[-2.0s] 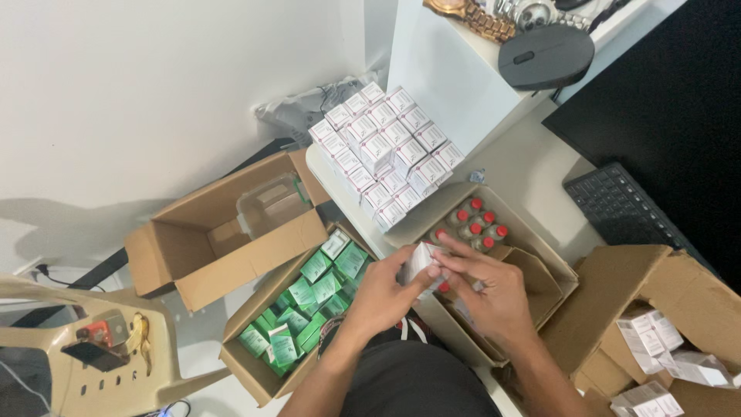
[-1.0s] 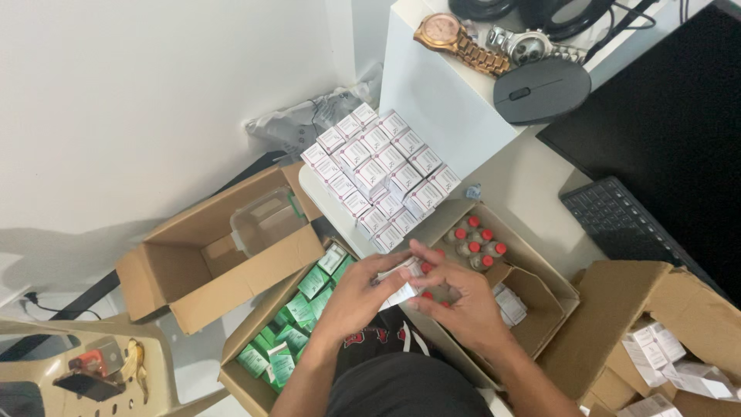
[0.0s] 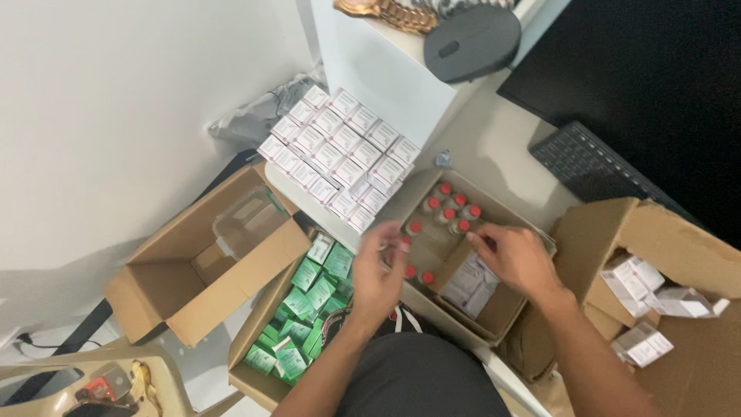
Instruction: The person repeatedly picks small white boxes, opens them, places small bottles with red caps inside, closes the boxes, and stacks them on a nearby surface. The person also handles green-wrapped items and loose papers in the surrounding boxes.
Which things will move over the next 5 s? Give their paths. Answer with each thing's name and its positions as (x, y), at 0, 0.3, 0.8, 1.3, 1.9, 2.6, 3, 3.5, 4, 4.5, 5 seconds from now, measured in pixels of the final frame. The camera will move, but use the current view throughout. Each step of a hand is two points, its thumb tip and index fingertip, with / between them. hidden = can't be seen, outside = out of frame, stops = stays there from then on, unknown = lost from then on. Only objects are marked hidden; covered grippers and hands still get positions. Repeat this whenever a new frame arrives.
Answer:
small white medicine box: (628, 286) (628, 286) (628, 286) (639, 276) (624, 412) (455, 318) (410, 321) (418, 336) (398, 315) (418, 310) (421, 308)
left hand: (403, 247)/(397, 223) (463, 297)/(463, 277) (526, 336)/(527, 310) (589, 392)/(588, 366) outside/(610, 381) (453, 337)/(425, 304) (407, 338)/(390, 311) (407, 351)/(407, 316) (400, 334)/(378, 300) (415, 336)/(396, 289) (427, 323)/(406, 291)
right hand: (477, 246)/(480, 243) (474, 294)/(467, 271) (627, 280)/(626, 274) (622, 298)/(647, 280) outside/(653, 409) (482, 348)/(460, 323) (429, 332)/(411, 303) (425, 338)/(404, 300) (417, 342)/(400, 304) (432, 319)/(425, 289) (460, 232)/(454, 220)

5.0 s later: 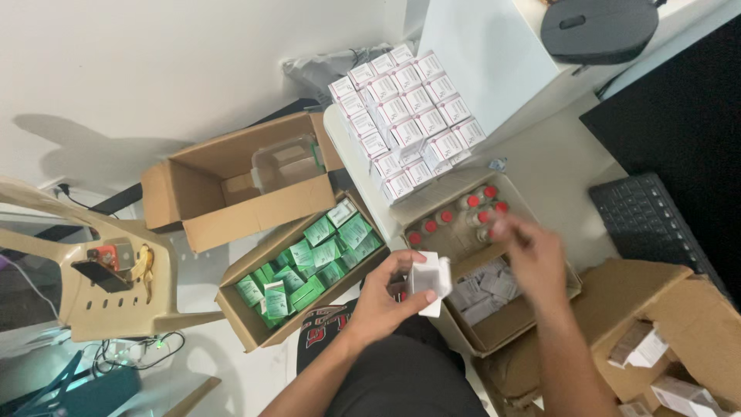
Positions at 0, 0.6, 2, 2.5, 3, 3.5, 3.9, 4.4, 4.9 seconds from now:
small white medicine box: (430, 280) (431, 269) (427, 264) (425, 266) (435, 277) (434, 283) (438, 287) stops
small red-capped bottle: (486, 234) (490, 214) (425, 263) (424, 267) (433, 277) (436, 284) stops
folded white paper leaflet: hidden hidden hidden (476, 286) (478, 284) (452, 282) (454, 283) (458, 278) (461, 281)
left hand: (430, 294)/(421, 260) (439, 294)/(428, 250) (418, 281)/(414, 242) (417, 284)/(415, 246) (414, 290)/(431, 260) (419, 295)/(431, 262) (418, 300)/(435, 268) (416, 295)/(437, 267) (418, 298)/(428, 258)
right hand: (494, 226)/(492, 214) (483, 227)/(497, 215) (470, 315)/(478, 304) (484, 297)/(478, 292) (498, 301)/(488, 280) (463, 315)/(450, 293) (464, 313)/(454, 292) (454, 296)/(451, 286) (441, 315)/(445, 287)

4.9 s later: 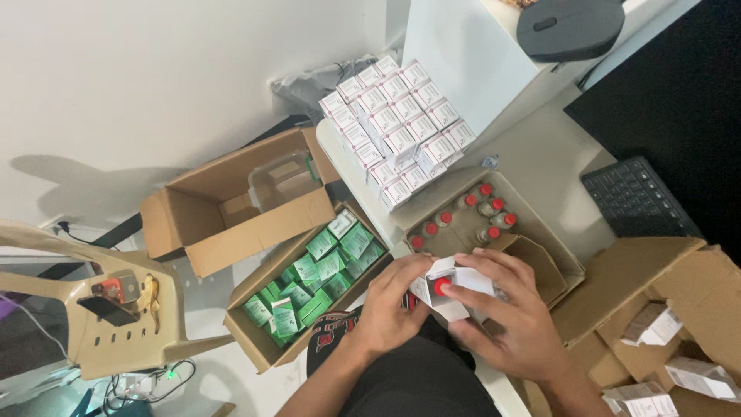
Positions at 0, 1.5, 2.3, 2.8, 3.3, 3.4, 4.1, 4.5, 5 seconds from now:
small white medicine box: (446, 288) (425, 234) (420, 155) stops
small white medicine box: (557, 372) (557, 372) (557, 372) (557, 372) (557, 372) (557, 372) (563, 363) (646, 399) outside
folded white paper leaflet: hidden hidden hidden hidden (494, 291) (485, 314) (538, 363) (575, 391) (586, 398)
left hand: (426, 300)/(432, 259) (422, 280)/(403, 228) (426, 293)/(414, 242) (445, 331)/(446, 300) (478, 340)/(457, 301) (487, 330)/(465, 296) (546, 371)/(538, 337) (586, 405)/(597, 379) outside/(637, 403)
right hand: (450, 315)/(452, 287) (428, 251)/(435, 238) (494, 239)/(498, 241) (507, 298)/(504, 295) (503, 288)/(496, 283) (498, 317)/(491, 307) (557, 382)/(556, 343) (629, 408)/(628, 364) (623, 398)/(597, 369)

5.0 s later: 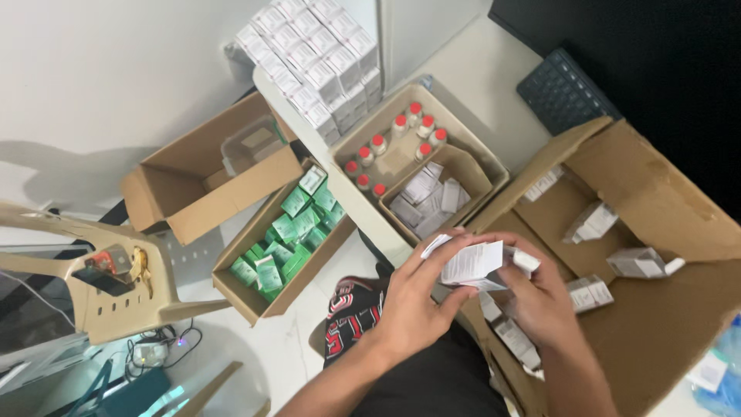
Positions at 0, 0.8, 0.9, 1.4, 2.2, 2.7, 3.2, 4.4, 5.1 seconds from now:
small white medicine box: (480, 265) (450, 274) (446, 280) (381, 274) (346, 253) (340, 249) (359, 259) (372, 269) (360, 272)
small red-capped bottle: (425, 126) (425, 126) (425, 126) (425, 126) (420, 159) (378, 220) (368, 249) (376, 271) (373, 268)
folded white paper leaflet: (435, 246) (430, 275) (423, 275) (370, 265) (332, 247) (331, 242) (352, 246) (362, 258) (359, 259)
left hand: (476, 296)/(467, 238) (423, 275)/(423, 249) (422, 275)/(412, 245) (385, 270)/(368, 243) (348, 253)/(327, 231) (344, 249)/(321, 226) (362, 260)/(339, 221) (367, 273)/(380, 248) (358, 267)/(376, 248)
right hand: (502, 264)/(484, 246) (462, 265)/(451, 237) (460, 274)/(449, 240) (400, 271)/(390, 233) (416, 159)/(425, 148) (395, 218)/(391, 207) (384, 246)/(377, 230) (400, 276)/(376, 259) (381, 286)/(370, 266)

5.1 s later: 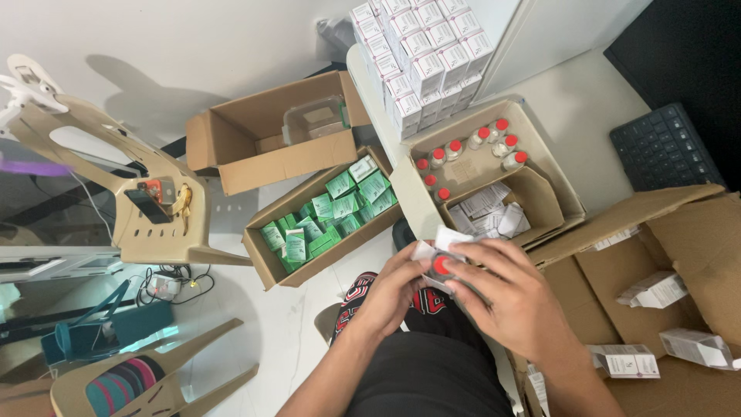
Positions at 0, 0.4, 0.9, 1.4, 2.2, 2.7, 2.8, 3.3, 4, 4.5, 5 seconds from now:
small white medicine box: (440, 265) (449, 255) (448, 261) (455, 260) (433, 221) (378, 119) (357, 84) (368, 37) (374, 21) stops
left hand: (423, 260)/(442, 246) (443, 263)/(448, 248) (449, 272)/(453, 250) (446, 280)/(452, 243) (429, 234)/(436, 209) (399, 145)/(386, 118) (381, 101)/(362, 86) (375, 61)/(360, 38) (376, 91)/(362, 55) (425, 143)/(431, 123) (484, 230)/(487, 202)
right hand: (452, 285)/(448, 261) (455, 279)/(469, 251) (466, 278)/(472, 250) (471, 265)/(464, 240) (441, 240)/(448, 202) (398, 172)/(426, 129) (405, 164)/(428, 129) (433, 154)/(455, 131) (491, 205)/(496, 208) (476, 228)/(478, 227) (495, 228)/(498, 215)

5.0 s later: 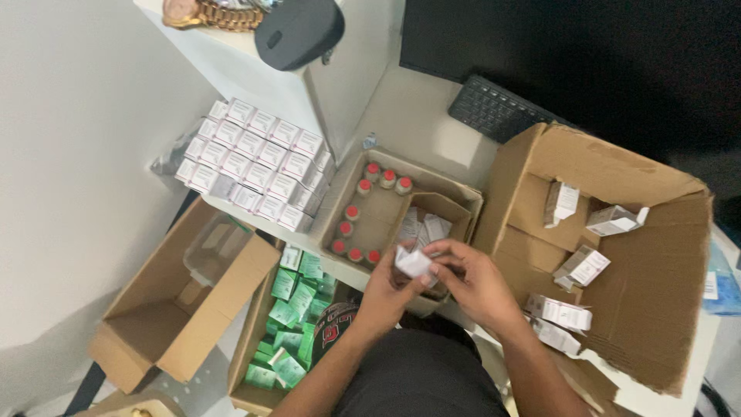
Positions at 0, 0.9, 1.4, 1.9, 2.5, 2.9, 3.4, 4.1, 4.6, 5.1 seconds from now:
small white medicine box: hidden (517, 178) (490, 271) (444, 263) (388, 260) (342, 278) (343, 274) (328, 284) (311, 267) (322, 277)
small red-capped bottle: (355, 255) (355, 255) (355, 255) (355, 255) (355, 255) (355, 255) (355, 255) (355, 255) (346, 244) (334, 230)
folded white paper leaflet: (413, 263) (430, 306) (518, 323) (452, 303) (379, 292) (326, 285) (312, 269) (314, 284) hidden hidden
left hand: (427, 278)/(412, 247) (439, 302)/(443, 300) (517, 327)/(520, 315) (441, 301)/(436, 293) (364, 302)/(362, 296) (315, 286)/(308, 279) (313, 274)/(304, 271) (319, 282)/(313, 275) (308, 281)/(301, 274) (318, 281)/(306, 265)
right hand: (434, 269)/(428, 254) (509, 199)/(526, 181) (497, 281)/(512, 264) (436, 279)/(464, 268) (382, 280)/(394, 259) (351, 300)/(335, 259) (356, 299)/(363, 268) (354, 285)/(337, 258) (337, 239)/(339, 223) (350, 233)/(351, 220)

